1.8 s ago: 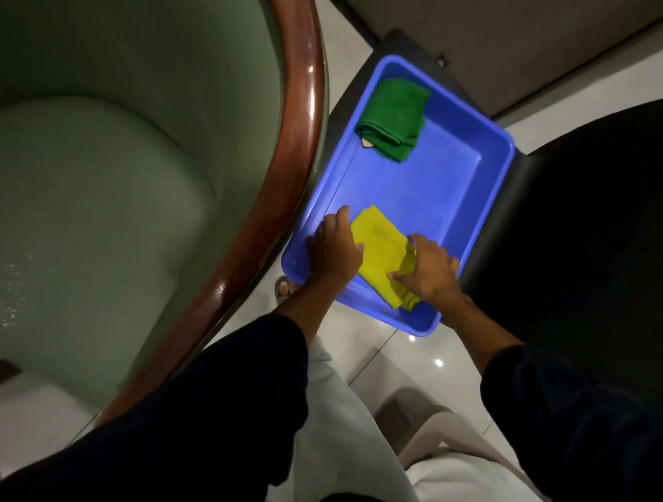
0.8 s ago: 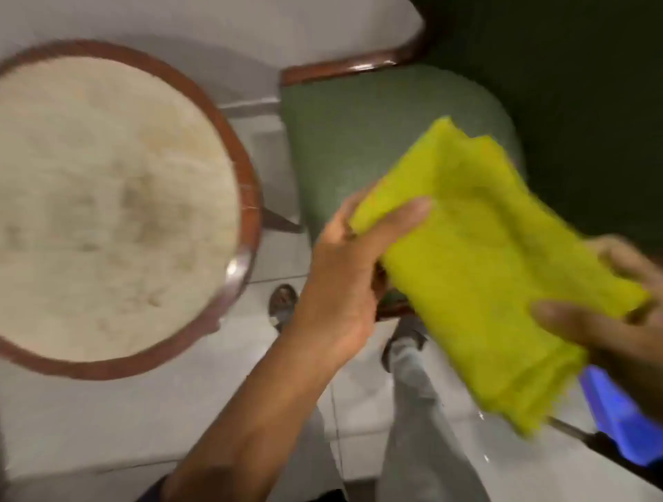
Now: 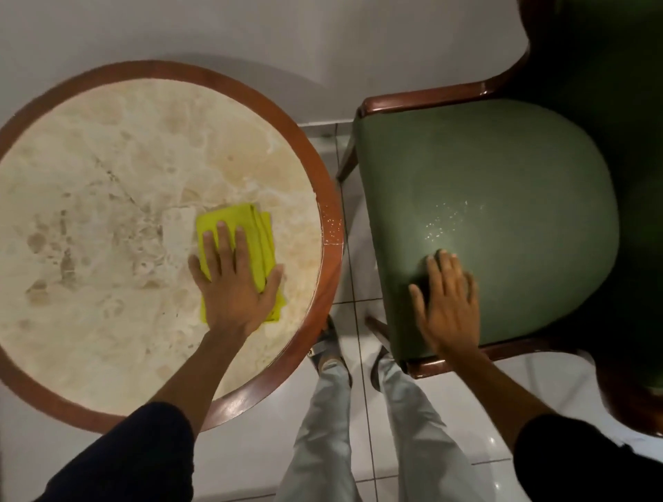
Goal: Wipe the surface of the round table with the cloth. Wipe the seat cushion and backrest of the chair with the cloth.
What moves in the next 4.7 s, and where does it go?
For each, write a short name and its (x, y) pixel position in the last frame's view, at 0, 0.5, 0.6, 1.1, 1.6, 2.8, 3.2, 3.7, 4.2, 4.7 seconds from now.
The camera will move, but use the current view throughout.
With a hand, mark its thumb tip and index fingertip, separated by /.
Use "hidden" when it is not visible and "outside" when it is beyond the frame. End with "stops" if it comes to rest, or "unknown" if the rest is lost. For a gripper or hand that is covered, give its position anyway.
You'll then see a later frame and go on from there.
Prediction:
yellow cloth: (238, 261) (315, 195) (278, 155) (315, 237) (432, 220) (430, 134) (523, 212) (528, 256) (530, 267) (511, 293)
left hand: (278, 267)/(240, 233) (330, 213)/(333, 173) (300, 159)/(277, 124) (326, 254)/(325, 212) (438, 232)/(431, 193) (448, 138)/(445, 107) (518, 230)/(539, 209) (524, 242)/(529, 221) (441, 164)/(449, 134) (443, 165)/(450, 134)
right hand: (413, 287)/(432, 259) (423, 284)/(444, 251) (421, 281)/(443, 249) (424, 283)/(442, 251) (499, 288)/(523, 274) (503, 284)/(523, 263) (548, 298)/(569, 292) (571, 287)/(591, 276) (517, 232)/(558, 247) (498, 267)/(534, 266)

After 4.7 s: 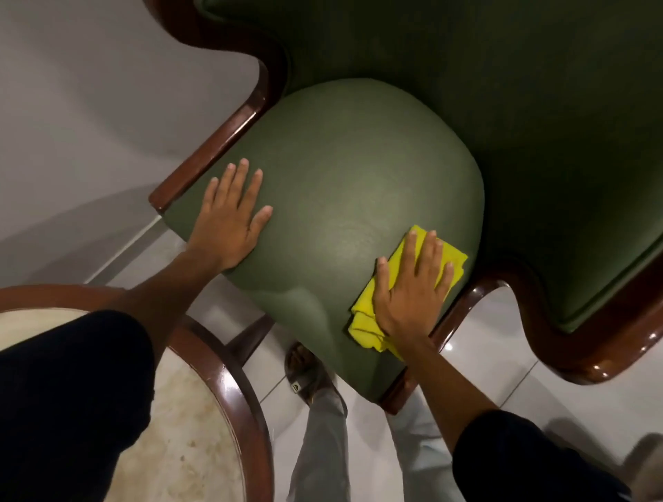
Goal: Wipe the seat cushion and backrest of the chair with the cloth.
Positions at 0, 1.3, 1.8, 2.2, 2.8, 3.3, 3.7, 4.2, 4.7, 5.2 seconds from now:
yellow cloth: (407, 291) (400, 271) (655, 48) outside outside outside outside outside outside outside
left hand: (267, 208)/(254, 172) (400, 254)/(366, 236) (590, 83)/(591, 25) outside outside outside outside outside outside outside
right hand: (387, 261)/(417, 235) (405, 243)/(420, 229) outside outside outside outside outside outside outside outside

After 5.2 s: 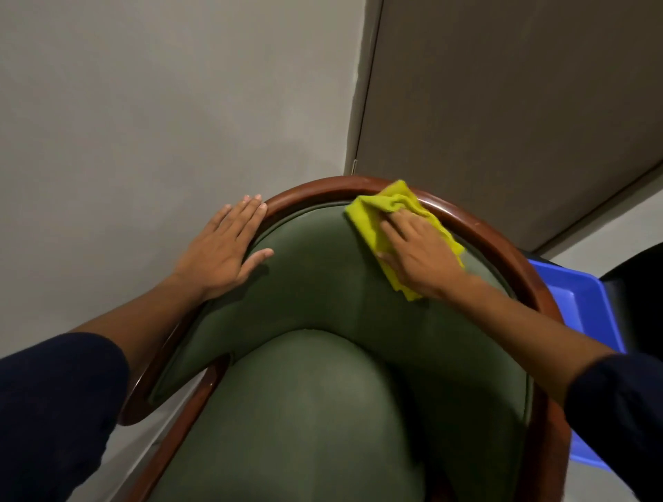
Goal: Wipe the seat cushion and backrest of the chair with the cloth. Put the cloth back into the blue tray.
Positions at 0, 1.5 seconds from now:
yellow cloth: (402, 237) (585, 395)
left hand: (268, 250)/(260, 204) (582, 420)/(550, 392)
right hand: (383, 252)/(387, 222) (590, 389)/(607, 359)

